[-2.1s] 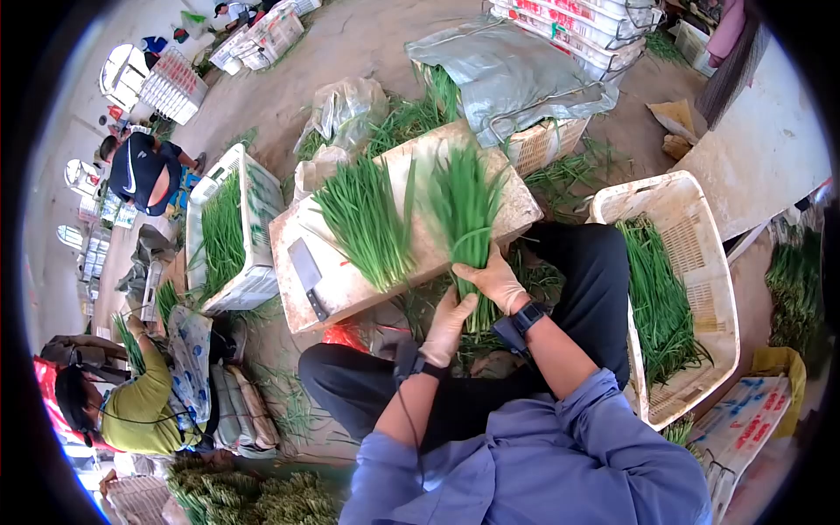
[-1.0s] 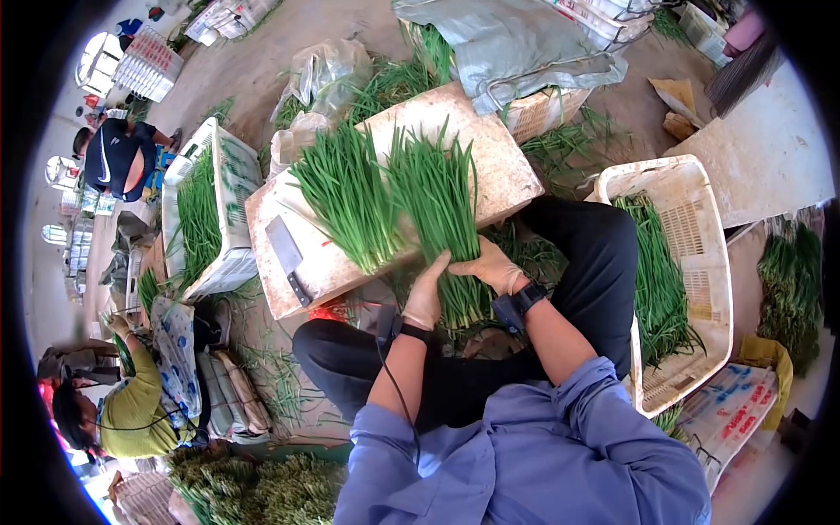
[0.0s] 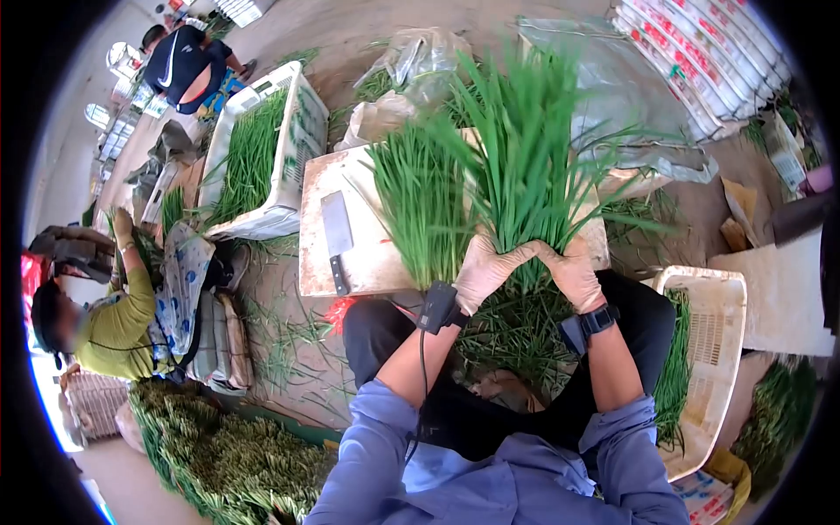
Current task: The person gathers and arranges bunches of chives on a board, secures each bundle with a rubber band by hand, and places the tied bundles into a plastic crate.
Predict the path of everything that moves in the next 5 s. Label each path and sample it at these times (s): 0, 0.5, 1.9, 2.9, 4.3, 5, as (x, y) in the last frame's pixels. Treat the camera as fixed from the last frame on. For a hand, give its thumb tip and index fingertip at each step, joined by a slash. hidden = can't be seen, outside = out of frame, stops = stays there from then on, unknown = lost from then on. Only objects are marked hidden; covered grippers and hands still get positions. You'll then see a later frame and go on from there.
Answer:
large bunch of chives: (522, 177) (439, 194) (436, 195) hidden (438, 197) (430, 185)
left hand: (536, 240)/(530, 221) (428, 208)/(427, 196) (459, 231)/(408, 184) unknown
right hand: (531, 244)/(536, 218) (443, 222)/(447, 205) (467, 208)/(466, 201) (483, 238)/(488, 232) (489, 234)/(490, 230) (444, 194)/(451, 183)

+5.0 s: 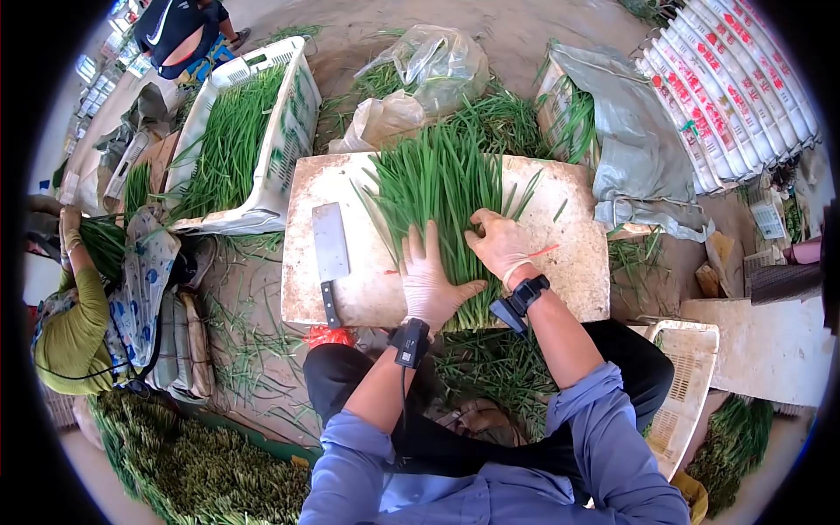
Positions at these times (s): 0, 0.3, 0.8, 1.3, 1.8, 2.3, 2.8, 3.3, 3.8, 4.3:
large bunch of chives: (444, 214) (443, 215) (451, 218) (445, 232) stops
thin red tie band: (542, 251) (542, 251) (542, 251) (513, 262) (515, 267) (516, 264) (453, 267) (495, 261) (528, 256) (528, 256)
left hand: (481, 286)/(427, 223) (480, 287)/(429, 222) (478, 282)/(426, 222) (374, 272)/(363, 251) (386, 279)/(385, 271) (394, 271)/(399, 266) (426, 271)/(430, 268) (403, 277)/(399, 259) (416, 270)/(394, 258) (467, 282)/(418, 257)
right hand: (468, 233)/(475, 221) (474, 226)/(481, 223) (536, 227)/(541, 223) (525, 270)/(521, 259) (528, 272)/(528, 262) (533, 268)/(531, 256) (476, 271)/(469, 271) (531, 257)/(535, 242) (462, 348)/(456, 346) (508, 366)/(511, 364)

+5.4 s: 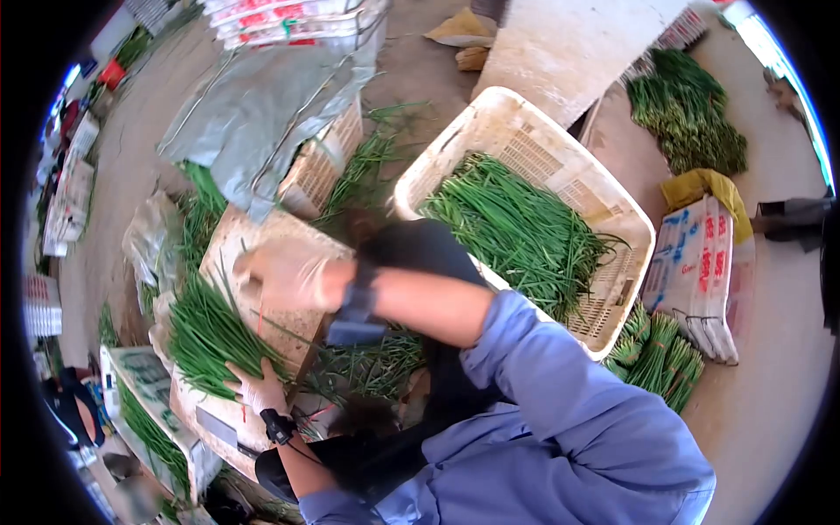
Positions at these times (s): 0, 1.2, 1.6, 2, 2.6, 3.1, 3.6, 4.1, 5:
small bunch of chives: hidden (489, 201) (491, 199) (514, 204) (415, 192) (302, 335) (308, 339) (305, 324) (305, 314)
left hand: (263, 361)/(226, 363) (281, 429)/(252, 426) (279, 428)/(258, 424) (277, 435)/(257, 430) (302, 425)/(312, 406) (330, 386)/(354, 367) (332, 384)/(347, 372) (343, 388)/(363, 386) (383, 416)/(385, 410)
right hand: (250, 289)/(244, 274) (466, 196)/(466, 188) (485, 202)/(483, 194) (513, 203)/(509, 195) (408, 188)/(396, 175) (345, 372)/(322, 382) (332, 366)/(350, 375) (330, 361)/(331, 363) (324, 347)/(328, 347)

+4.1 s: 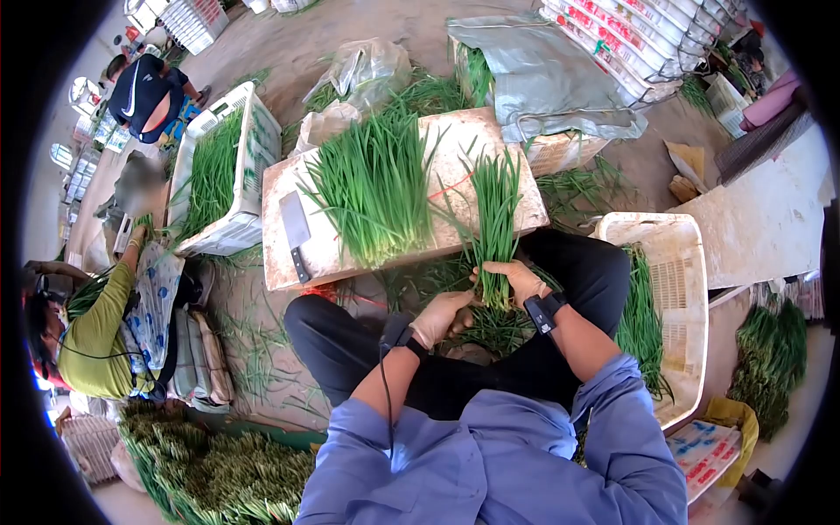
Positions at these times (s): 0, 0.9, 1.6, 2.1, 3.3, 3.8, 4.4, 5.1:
small bunch of chives: (495, 226) (503, 220) (489, 229) (491, 228) (457, 243) (458, 250) (452, 246) (452, 244)
left hand: (471, 291)/(480, 305) (480, 337)/(484, 334) (482, 296)/(483, 302) (456, 277)/(462, 283) (450, 265)/(480, 262) (455, 272)/(476, 273) (442, 266)/(472, 275) (452, 285)/(468, 283)
right hand: (483, 265)/(476, 268) (491, 252)/(489, 256) (477, 262)/(477, 257) (479, 270)/(476, 262) (470, 272)/(478, 240) (479, 277)/(480, 253) (486, 258)/(487, 249) (492, 253)/(489, 252)

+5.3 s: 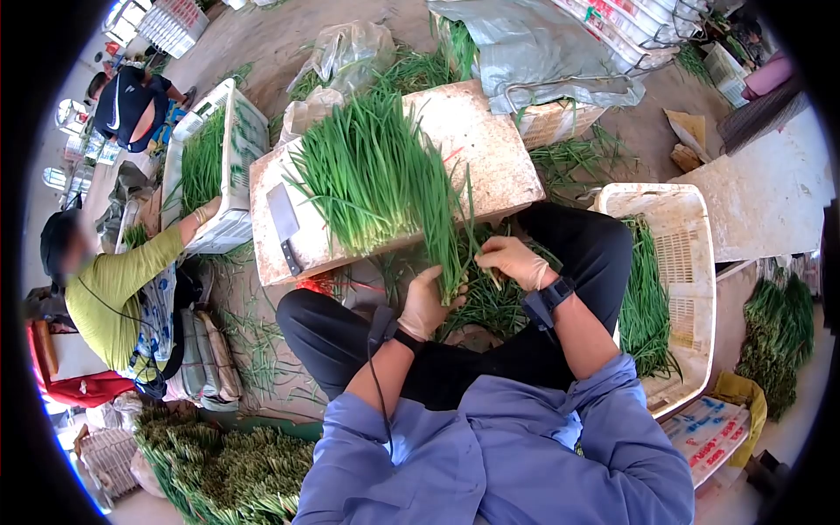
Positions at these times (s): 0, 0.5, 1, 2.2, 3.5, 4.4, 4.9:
small bunch of chives: (440, 226) (440, 228) (436, 225) (433, 224) (444, 213) (441, 220) (486, 202)
single chive stalk: (472, 236) (469, 245) (472, 218) (462, 226) hidden hidden hidden
left hand: (440, 267)/(458, 265) (427, 265)/(454, 260) (428, 255)/(453, 257) (445, 274)/(457, 268) (446, 282)/(437, 266) (447, 279)/(444, 269) (473, 302)/(455, 260)
right hand: (477, 259)/(479, 260) (465, 278)/(472, 280) (472, 255)/(472, 264) (455, 287)/(458, 286) (449, 268)/(454, 278) (448, 287)/(459, 296) (471, 232)/(461, 232)

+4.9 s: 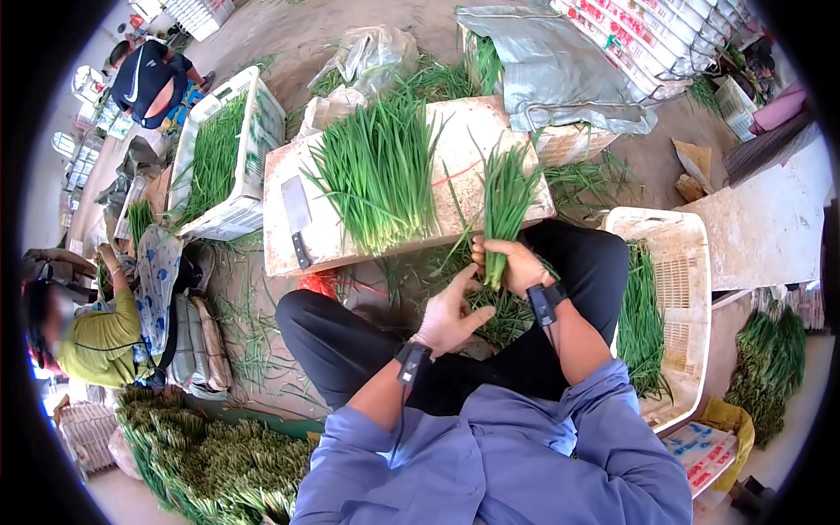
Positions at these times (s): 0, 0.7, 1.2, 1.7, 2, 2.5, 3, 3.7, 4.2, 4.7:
small bunch of chives: (503, 214) (467, 243) (363, 266) (323, 290) (341, 270) (317, 279) (256, 290) (260, 271) (302, 247) (340, 175)
left hand: (484, 308)/(469, 266) (451, 289)/(490, 276) (415, 283)/(406, 243) (330, 281)/(335, 256) (368, 335)/(390, 305) (339, 351)/(358, 335) (277, 295)/(280, 278) (282, 269)/(285, 259) (312, 244)/(318, 234) (345, 171)/(355, 170)
right hand: (486, 241)/(476, 241) (480, 305)/(457, 298) (469, 336)/(457, 341) (488, 311)/(490, 292) (379, 302)/(376, 238) (391, 297)/(390, 298) (361, 288)/(354, 271) (334, 241)/(335, 243) (386, 207)/(369, 198) (401, 220)/(380, 208)

